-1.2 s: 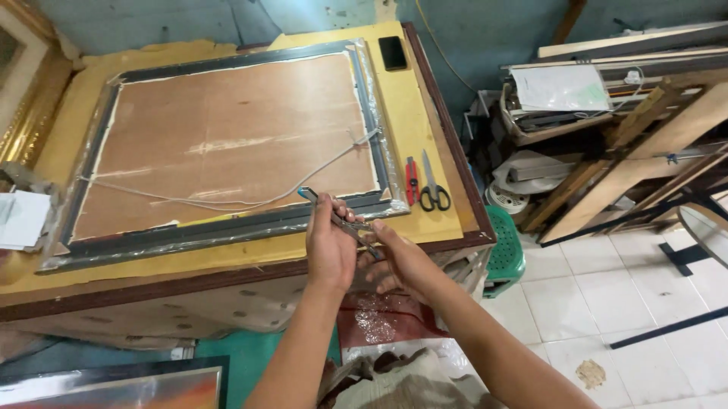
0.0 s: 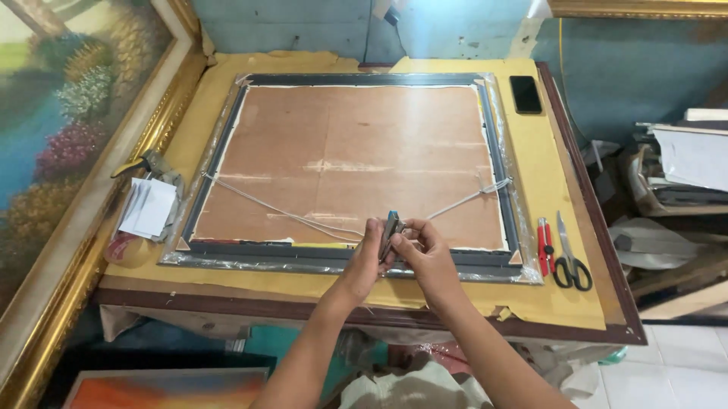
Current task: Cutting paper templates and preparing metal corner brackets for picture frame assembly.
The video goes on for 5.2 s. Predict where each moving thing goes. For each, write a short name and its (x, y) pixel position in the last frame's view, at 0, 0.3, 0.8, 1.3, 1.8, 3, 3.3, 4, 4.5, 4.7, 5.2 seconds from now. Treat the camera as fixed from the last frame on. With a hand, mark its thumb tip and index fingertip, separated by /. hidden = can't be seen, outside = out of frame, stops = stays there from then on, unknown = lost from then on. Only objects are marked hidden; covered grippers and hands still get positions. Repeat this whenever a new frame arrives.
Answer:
metal stapler with blue tips: (389, 235) (344, 203) (330, 200) (304, 182) (305, 172) (306, 173) (310, 183) (283, 207) (246, 219) (232, 220) (260, 203)
left hand: (372, 216)/(402, 240) (322, 183)/(341, 187) (327, 202)/(316, 189) (296, 183)/(280, 178) (310, 182)/(285, 167) (305, 192)/(287, 178) (306, 196)/(294, 189) (139, 228)/(126, 215) (88, 214)/(90, 193) (90, 204)/(77, 193) (189, 190)/(201, 184)
right hand: (390, 237)/(397, 225) (380, 224)/(372, 255) (332, 199)/(325, 198) (321, 164)/(311, 171) (320, 168)/(332, 153) (312, 164)/(323, 155) (302, 171)/(307, 165) (270, 189)/(270, 187) (233, 201)/(234, 199) (220, 203)/(220, 200) (238, 186)/(254, 181)

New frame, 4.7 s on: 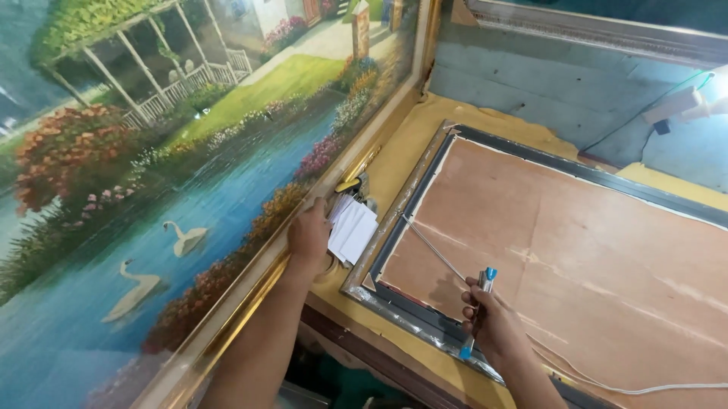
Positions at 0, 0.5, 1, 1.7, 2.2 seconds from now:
metal stapler with blue tips: (479, 312) (540, 321) outside outside outside
white paper slip: hidden (473, 280) outside outside outside
left hand: (327, 223)/(323, 209) (464, 271)/(467, 263) outside outside outside
right hand: (475, 288)/(467, 281) (528, 293)/(524, 283) outside outside outside

